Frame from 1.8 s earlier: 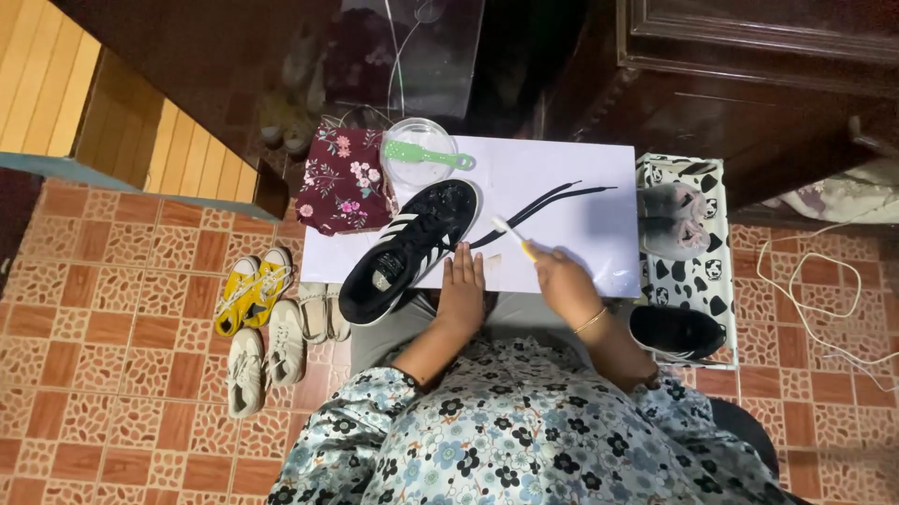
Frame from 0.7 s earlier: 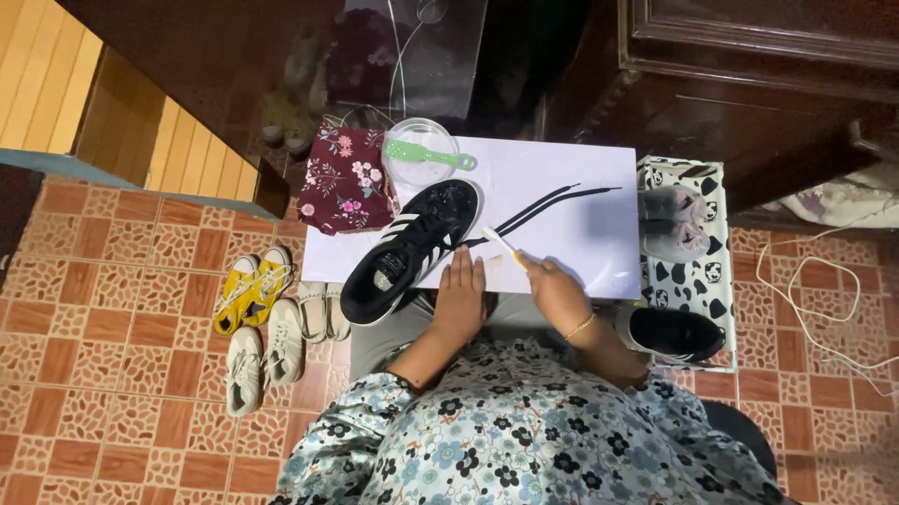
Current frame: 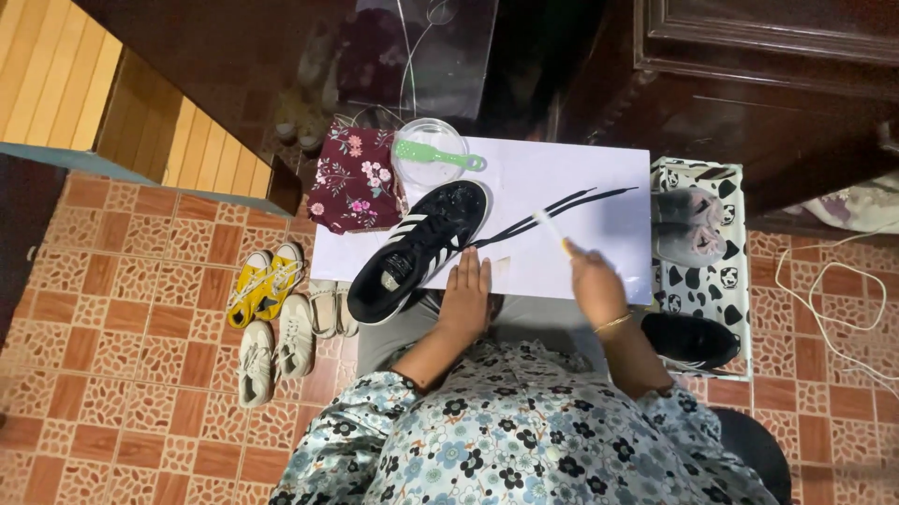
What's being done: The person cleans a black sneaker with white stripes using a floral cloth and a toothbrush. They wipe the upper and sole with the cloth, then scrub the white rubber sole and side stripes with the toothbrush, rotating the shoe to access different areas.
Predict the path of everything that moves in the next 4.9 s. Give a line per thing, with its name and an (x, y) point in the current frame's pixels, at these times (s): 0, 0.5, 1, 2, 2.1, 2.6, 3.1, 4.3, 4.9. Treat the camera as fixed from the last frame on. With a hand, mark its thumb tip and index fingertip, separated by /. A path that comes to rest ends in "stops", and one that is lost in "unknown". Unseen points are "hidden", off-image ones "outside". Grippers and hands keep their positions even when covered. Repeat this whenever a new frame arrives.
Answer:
black sneaker with white stripes: (419, 250) (419, 250) (419, 250) (419, 250) (419, 250) (419, 250) (419, 250) (480, 238) (480, 238)
yellow and white toothbrush: (563, 241) (559, 239) (564, 241) (562, 245) (569, 241) (593, 229) (573, 230) (568, 242) (572, 246)
left hand: (492, 304)/(485, 261) (488, 299)/(485, 260) (490, 309)/(484, 262) (505, 291)/(504, 250) (507, 280)/(504, 236) (494, 330)/(505, 297) (386, 335)/(347, 301) (423, 242)/(408, 248) (422, 243)/(409, 251)
right hand: (574, 262)/(564, 240) (570, 260)/(559, 237) (578, 261)/(568, 238) (574, 268)/(567, 241) (579, 266)/(572, 241) (598, 256)/(596, 225) (576, 255)/(577, 228) (584, 272)/(576, 250) (588, 276)/(580, 254)

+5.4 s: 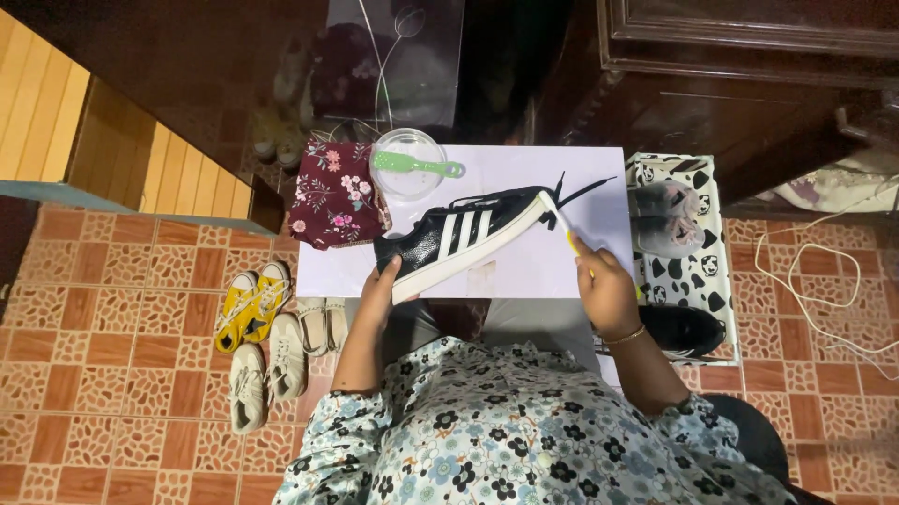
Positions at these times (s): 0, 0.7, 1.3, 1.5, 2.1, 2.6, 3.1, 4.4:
black sneaker with white stripes: (462, 240) (462, 242) (460, 241) (460, 243) (459, 243) (476, 257) (492, 251) (494, 246)
yellow and white toothbrush: (569, 234) (569, 231) (509, 197) (460, 152) (431, 149) (439, 158) stops
left hand: (403, 249)/(390, 259) (412, 249)/(396, 260) (403, 250)/(391, 255) (405, 252)/(395, 255) (408, 253)/(396, 255) (419, 270)/(402, 256) (434, 285)/(413, 248) (389, 282)/(389, 255)
right hand: (581, 261)/(573, 237) (579, 259)/(573, 234) (533, 219)/(531, 204) (484, 164)/(478, 154) (456, 159)/(444, 142) (600, 245)/(597, 224) (579, 261)/(579, 243) (530, 278)/(525, 260)

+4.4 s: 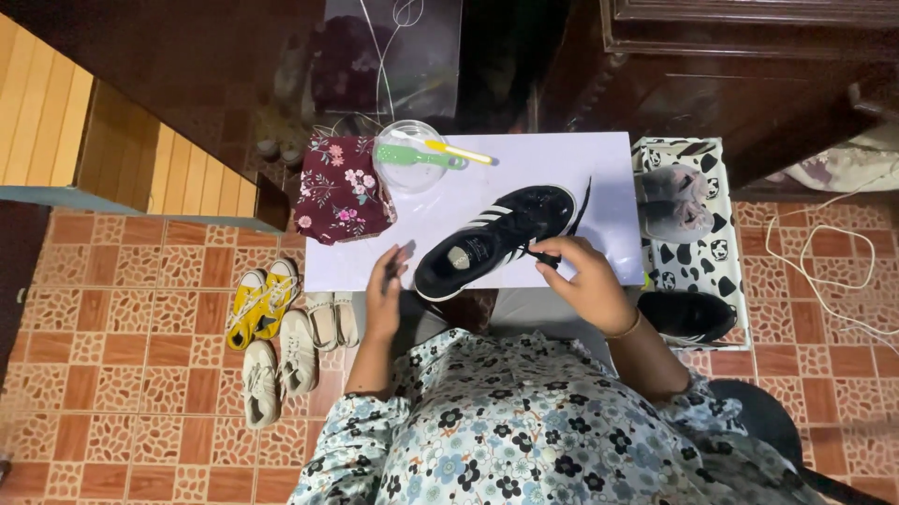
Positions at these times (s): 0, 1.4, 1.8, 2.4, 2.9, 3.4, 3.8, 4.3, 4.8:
maroon floral cloth: (344, 189) (348, 206) (416, 249) (611, 180) (544, 215) (552, 218) (543, 207) (543, 191) (551, 214)
left hand: (397, 275)/(395, 248) (346, 226)/(305, 201) (407, 279)/(371, 235) (453, 309)/(412, 248) (462, 297)/(435, 253) stops
right hand: (539, 267)/(533, 249) (550, 248)/(535, 242) (552, 270)/(542, 225) (583, 193)/(600, 153) (522, 223)/(515, 196) (545, 196)/(551, 194) (531, 202)/(531, 185) (540, 188)/(545, 176) (526, 223)/(532, 204)

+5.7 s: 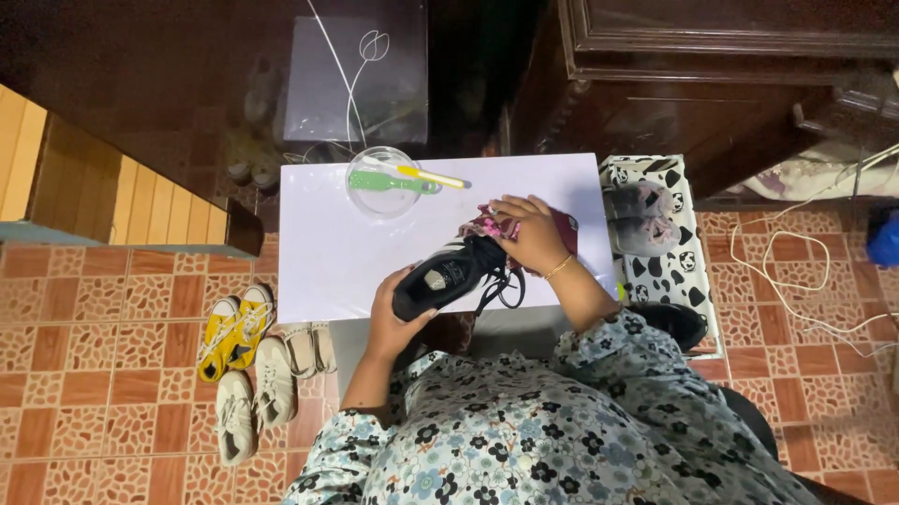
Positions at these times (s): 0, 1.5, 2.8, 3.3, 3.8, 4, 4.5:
black sneaker with white stripes: (464, 267) (476, 257) (495, 258) (503, 262) (481, 282) (477, 281) (505, 263)
maroon floral cloth: (517, 229) (498, 291) (485, 278) (481, 286) (518, 234) (518, 233) (473, 283)
left hand: (438, 313)/(410, 270) (439, 314)/(411, 270) (441, 325)/(438, 291) (442, 319)/(451, 299) (444, 318)/(456, 295) (440, 318)/(454, 288) (449, 310)/(389, 275)
right hand: (494, 237)/(489, 220) (506, 274)/(509, 261) (448, 298)/(434, 282) (446, 318)/(441, 301) (517, 239)/(516, 220) (507, 239)/(510, 223) (427, 317)/(424, 306)

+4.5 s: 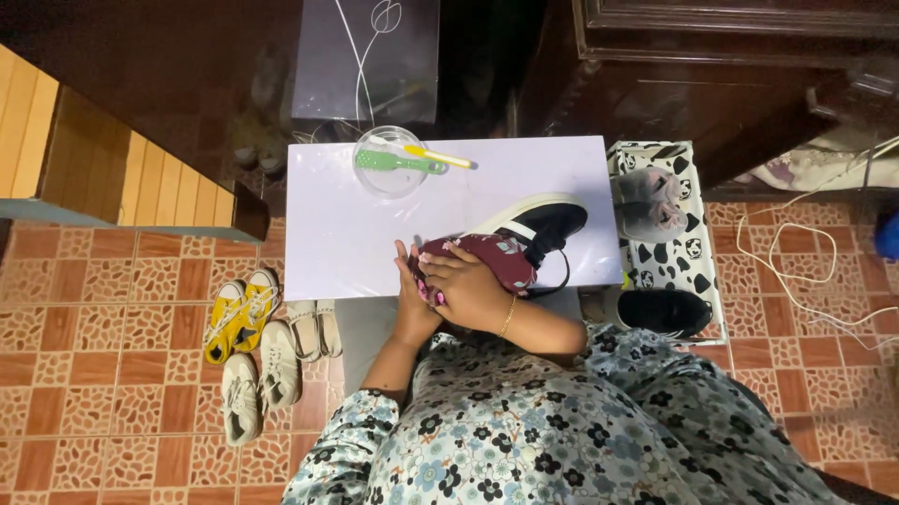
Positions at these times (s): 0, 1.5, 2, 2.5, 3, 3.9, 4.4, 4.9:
black sneaker with white stripes: (511, 241) (490, 240) (491, 222) (480, 237) (483, 227) (495, 247) (480, 249) (476, 255)
maroon floral cloth: (478, 264) (585, 232) (479, 267) (524, 224) (473, 295) (490, 306) (621, 262) (541, 262)
left hand: (453, 291)/(394, 254) (464, 285)/(436, 239) (442, 251)/(424, 243) (438, 253)/(416, 246) (421, 247)/(411, 239) (450, 281)/(426, 249) (427, 272)/(403, 234) (447, 297)/(406, 244)
right hand: (431, 297)/(428, 286) (612, 224)/(620, 216) (462, 293)/(453, 276) (497, 234)/(500, 206) (468, 312)/(459, 306) (472, 286)/(468, 275) (582, 251)/(561, 250) (537, 255)/(511, 250)

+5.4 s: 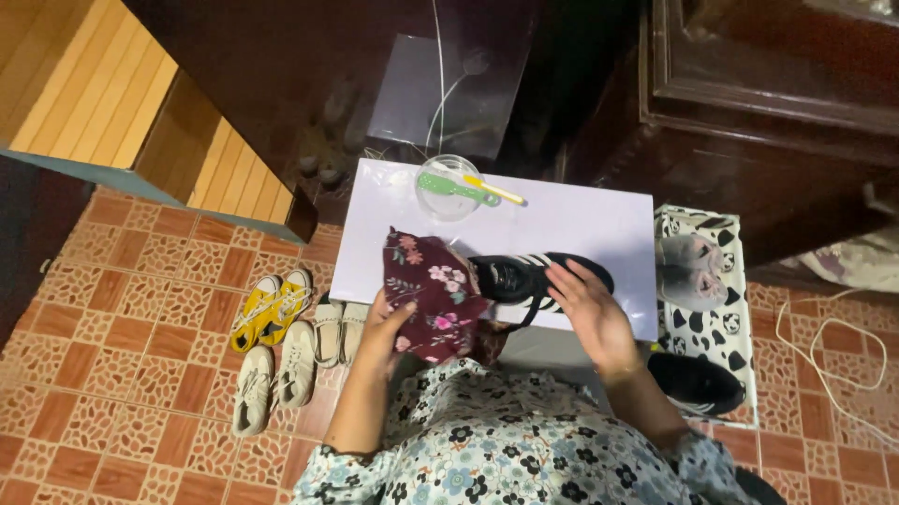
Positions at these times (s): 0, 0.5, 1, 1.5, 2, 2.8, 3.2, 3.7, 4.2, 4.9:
black sneaker with white stripes: (523, 279) (523, 279) (523, 279) (518, 271) (509, 263) (493, 266) stops
yellow and white toothbrush: (480, 185) (480, 185) (480, 185) (480, 185) (480, 185) (479, 185) (472, 182) (502, 182) (507, 182) (509, 183)
maroon floral cloth: (431, 293) (370, 197) (374, 204) stops
left hand: (418, 298)/(410, 276) (354, 195)/(350, 178) (445, 297)/(422, 243) (458, 298)/(449, 263) (441, 264)/(425, 264) (436, 275)/(420, 266) stops
right hand: (587, 290)/(569, 260) (646, 294)/(635, 279) (593, 307)/(613, 272) (588, 297)/(605, 263) (580, 257)/(591, 248) (520, 204)/(522, 181) (501, 199)/(492, 176) (535, 193)/(529, 188) stops

